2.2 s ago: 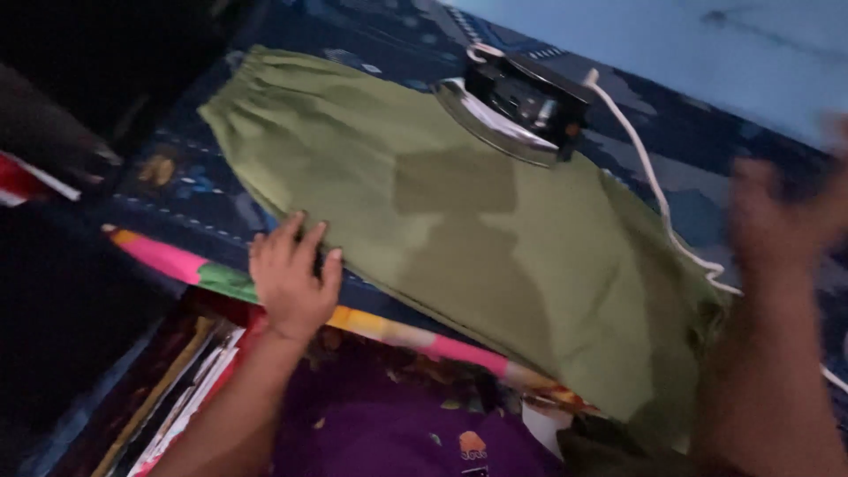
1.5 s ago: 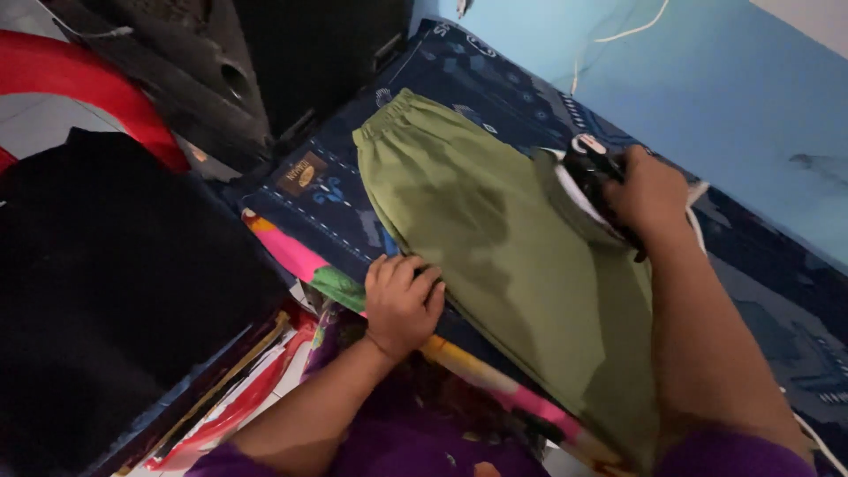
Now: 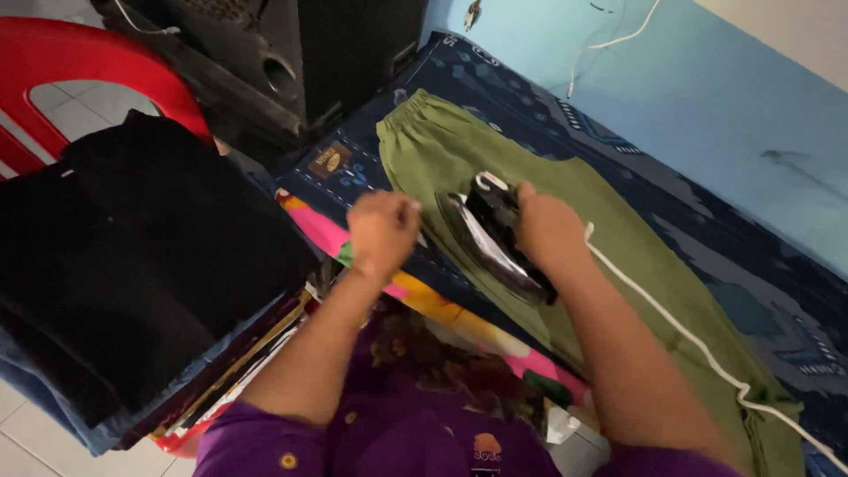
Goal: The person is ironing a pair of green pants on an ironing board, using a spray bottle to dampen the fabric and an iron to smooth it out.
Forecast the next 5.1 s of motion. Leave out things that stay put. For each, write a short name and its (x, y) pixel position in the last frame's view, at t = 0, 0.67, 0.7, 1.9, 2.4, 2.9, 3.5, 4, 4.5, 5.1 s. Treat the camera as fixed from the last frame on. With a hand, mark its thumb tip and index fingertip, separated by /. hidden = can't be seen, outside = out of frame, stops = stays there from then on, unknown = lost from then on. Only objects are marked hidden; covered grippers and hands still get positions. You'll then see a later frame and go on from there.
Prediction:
black and silver clothes iron: (501, 240) (465, 213) (462, 211) (506, 247) (483, 191) (489, 219) (484, 182) (479, 184) (474, 172) (465, 177)
left hand: (415, 208)/(410, 210) (379, 199)/(378, 189) (380, 199)/(378, 189) (413, 216)/(414, 200) (417, 220)/(418, 208) stops
right hand: (522, 226)/(528, 206) (487, 196)/(495, 189) (486, 193)/(493, 186) (528, 241)/(535, 227) (506, 174)/(511, 165) (508, 202)/(514, 190) (504, 164)/(510, 157) (502, 161)/(505, 159) (498, 149)/(497, 133) (489, 156)/(489, 137)

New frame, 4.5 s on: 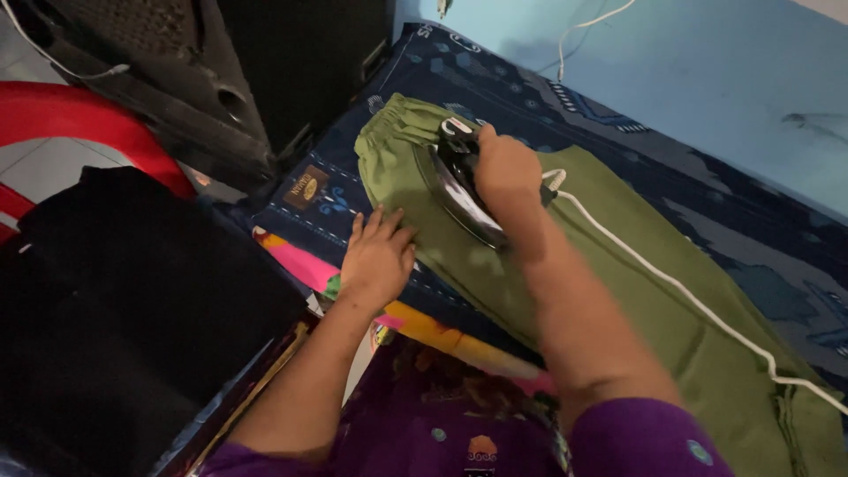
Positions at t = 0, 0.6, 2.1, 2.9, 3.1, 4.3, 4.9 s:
black and silver clothes iron: (469, 183) (460, 189) (469, 240) (461, 249) (487, 279) (489, 166) (479, 169)
left hand: (412, 246)/(412, 231) (411, 244)/(410, 230) (407, 228)/(392, 204) (387, 216)/(383, 198) (412, 225)/(403, 201) (446, 258)/(427, 220) (444, 256)/(425, 219)
right hand: (492, 155)/(490, 136) (483, 164)/(481, 141) (498, 225)/(500, 213) (490, 233)/(494, 225) (507, 267)/(516, 252) (508, 147)/(511, 139) (499, 153)/(501, 142)

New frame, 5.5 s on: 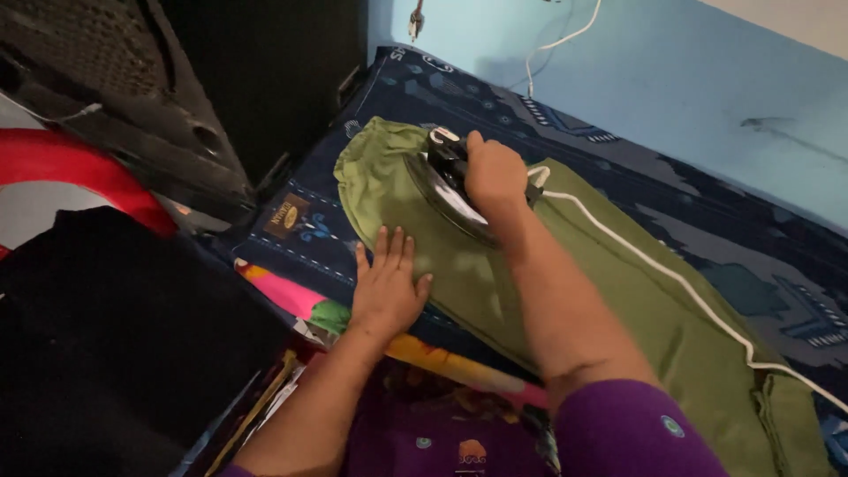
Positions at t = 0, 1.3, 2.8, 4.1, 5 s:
black and silver clothes iron: (458, 184) (495, 210) (595, 368) (623, 322) (644, 389)
left hand: (430, 276)/(409, 240) (430, 277)/(409, 242) (424, 271)/(405, 234) (509, 312)/(496, 265) (506, 342)/(508, 321)
right hand: (475, 164)/(475, 148) (519, 192)/(518, 184) (622, 360)/(630, 339) (656, 314)/(667, 308) (674, 388)/(686, 361)

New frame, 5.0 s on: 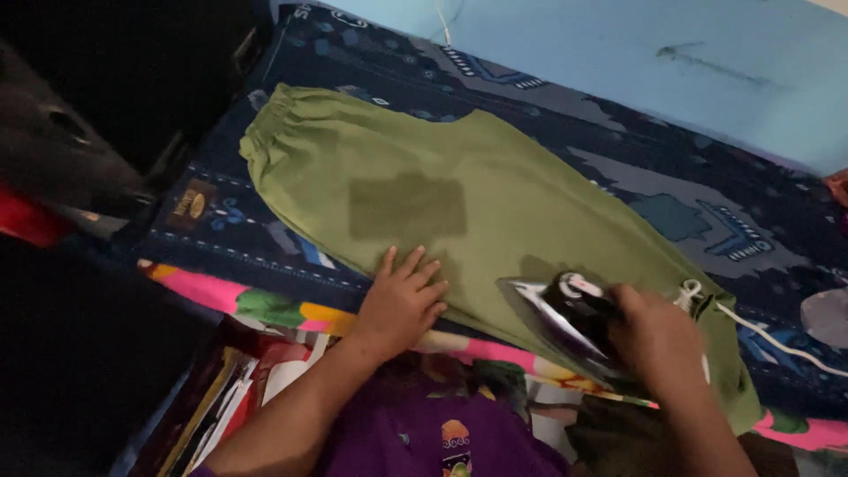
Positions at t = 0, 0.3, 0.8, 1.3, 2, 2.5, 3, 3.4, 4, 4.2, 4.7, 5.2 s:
black and silver clothes iron: (583, 329) (591, 269) (449, 142) (519, 166) (541, 284) (543, 254) (511, 213) (601, 328) (597, 209) (591, 201) (565, 212) (508, 137)
left hand: (447, 306)/(446, 284) (437, 302)/(442, 298) (444, 298)/(433, 299) (444, 301)/(434, 297) (386, 197)/(361, 171) (383, 202)/(355, 173) (374, 197)/(341, 166) (441, 164)/(421, 131) (449, 184)/(433, 157) (448, 184)/(431, 156) (448, 182)/(432, 154) (448, 179)/(432, 148)
right hand: (609, 324)/(618, 296) (624, 261)/(628, 248) (469, 115)/(469, 112) (542, 142)/(540, 139) (564, 284)/(569, 264) (567, 242)/(576, 230) (527, 204)/(533, 191) (629, 325)/(632, 299) (624, 193)/(634, 189) (617, 181)/(625, 177) (594, 198)/(602, 189) (531, 119)/(538, 113)

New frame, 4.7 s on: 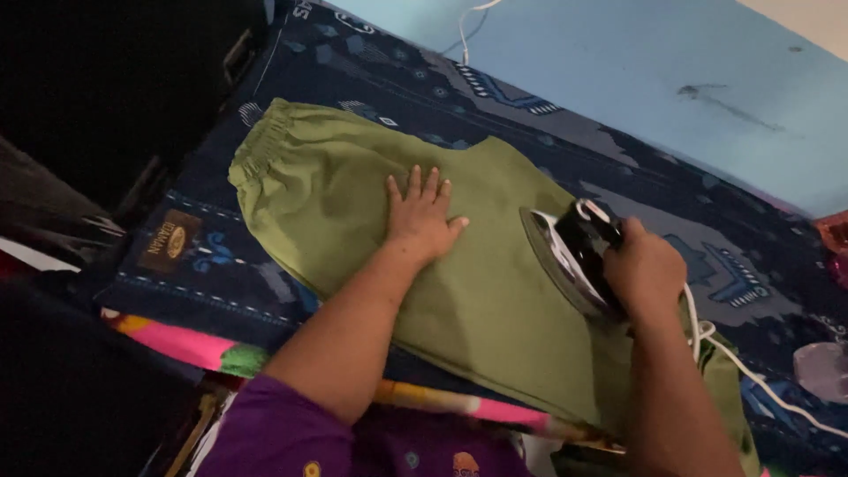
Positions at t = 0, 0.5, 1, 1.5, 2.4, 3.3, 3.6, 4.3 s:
black and silver clothes iron: (583, 258) (527, 172) (537, 171) (513, 184) (549, 194) (530, 175) (535, 173) (552, 205)
left hand: (463, 219)/(444, 184) (465, 218)/(446, 179) (375, 151)/(344, 120) (361, 156)/(328, 133) (362, 155)/(327, 131) (360, 156)/(326, 132) (359, 157)/(326, 132) (346, 139)/(321, 121)
right hand: (616, 248)/(623, 237) (553, 155)/(560, 150) (561, 163)/(568, 152) (530, 173)/(539, 162) (573, 177)/(575, 167) (566, 161)/(562, 155) (567, 159)/(565, 151) (574, 182)/(584, 176)

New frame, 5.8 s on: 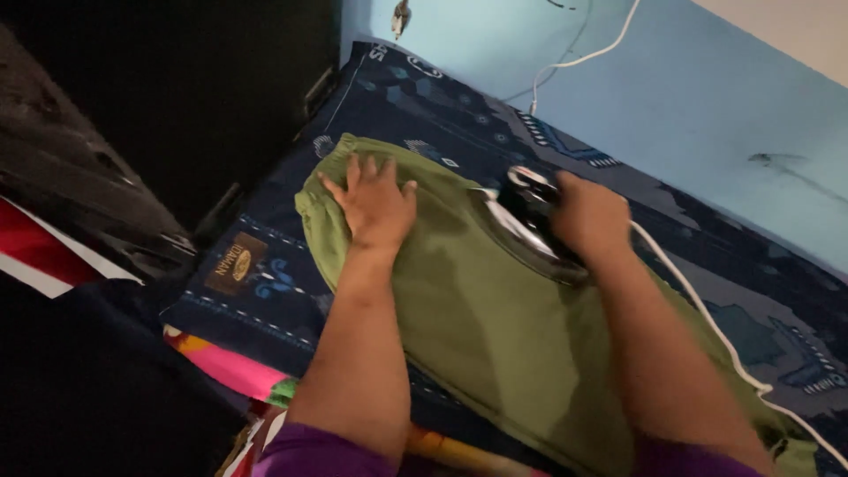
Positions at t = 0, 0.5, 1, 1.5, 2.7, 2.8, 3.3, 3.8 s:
black and silver clothes iron: (534, 223) (510, 208) (546, 244) (555, 225) (832, 289) outside outside outside
left hand: (413, 180)/(390, 161) (410, 162)/(387, 151) (416, 183)/(395, 163) (409, 184)/(387, 164) (398, 191)/(376, 174) (398, 191)/(375, 174) (398, 187)/(375, 170) (407, 183)/(386, 166)
right hand: (558, 209)/(562, 200) (532, 194)/(543, 183) (569, 236)/(577, 222) (582, 214)/(589, 202) outside outside outside (847, 349)/outside

